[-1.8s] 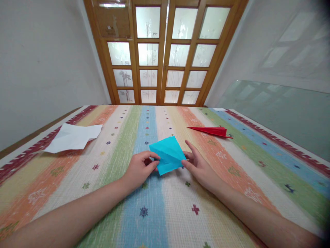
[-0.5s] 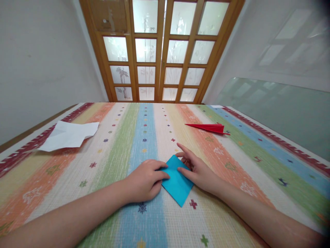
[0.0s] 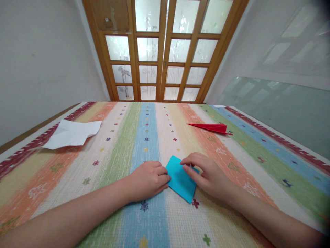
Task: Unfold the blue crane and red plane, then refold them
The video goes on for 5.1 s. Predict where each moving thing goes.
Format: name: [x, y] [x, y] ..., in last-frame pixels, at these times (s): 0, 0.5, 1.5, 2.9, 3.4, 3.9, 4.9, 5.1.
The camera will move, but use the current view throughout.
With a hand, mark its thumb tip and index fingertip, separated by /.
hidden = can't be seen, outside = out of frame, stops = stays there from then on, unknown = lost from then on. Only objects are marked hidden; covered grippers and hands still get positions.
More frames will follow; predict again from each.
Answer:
folded blue origami paper: [181, 178] [175, 166] [170, 164] [177, 171] stops
left hand: [170, 186]/[171, 182] [168, 182]/[170, 180] [168, 178]/[171, 166] [168, 182]/[170, 181] [166, 183]/[164, 183] unknown
right hand: [185, 168]/[181, 167] [184, 181]/[174, 182] [179, 179]/[171, 170] [181, 168]/[185, 171] stops

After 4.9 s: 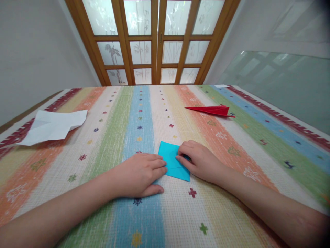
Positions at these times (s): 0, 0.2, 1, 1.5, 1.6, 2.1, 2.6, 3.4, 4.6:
left hand: [165, 192]/[169, 174] [163, 190]/[162, 179] [164, 193]/[174, 171] [165, 200]/[176, 172] [166, 199]/[176, 171] [169, 196]/[179, 170] [170, 196]/[177, 171] [169, 197]/[178, 171] [163, 176]/[168, 174]
right hand: [178, 157]/[181, 160] [177, 157]/[181, 159] [178, 158]/[181, 160] [182, 155]/[175, 149] [182, 156]/[174, 148] [178, 166]/[169, 146] [183, 165]/[172, 140] [188, 167]/[188, 172] [181, 154]/[174, 141]

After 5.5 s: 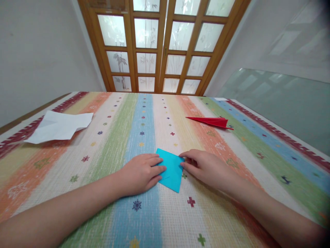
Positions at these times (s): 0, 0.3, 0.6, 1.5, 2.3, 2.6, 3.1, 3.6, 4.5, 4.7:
folded blue origami paper: [170, 169] [170, 170] [169, 170] [168, 170] [167, 171] [165, 175] stops
left hand: [161, 178]/[166, 170] [161, 178]/[166, 171] [161, 177]/[166, 171] [160, 178]/[166, 171] [163, 183]/[165, 170] [158, 175]/[169, 164] [160, 172]/[167, 164] [165, 165]/[163, 160] [164, 163]/[167, 156] [164, 166]/[167, 158]
right hand: [183, 164]/[180, 160] [182, 166]/[181, 163] [181, 165]/[178, 162] [177, 173]/[172, 171] [177, 180]/[170, 177] [173, 187]/[167, 184] [174, 184]/[169, 185] [174, 182]/[171, 182] [173, 179]/[166, 175] [173, 179]/[166, 176]

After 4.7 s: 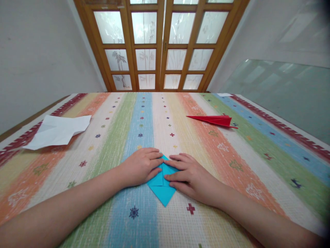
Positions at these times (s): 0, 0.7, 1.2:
right hand: [171, 184]/[164, 181] [176, 189]/[177, 195] unknown

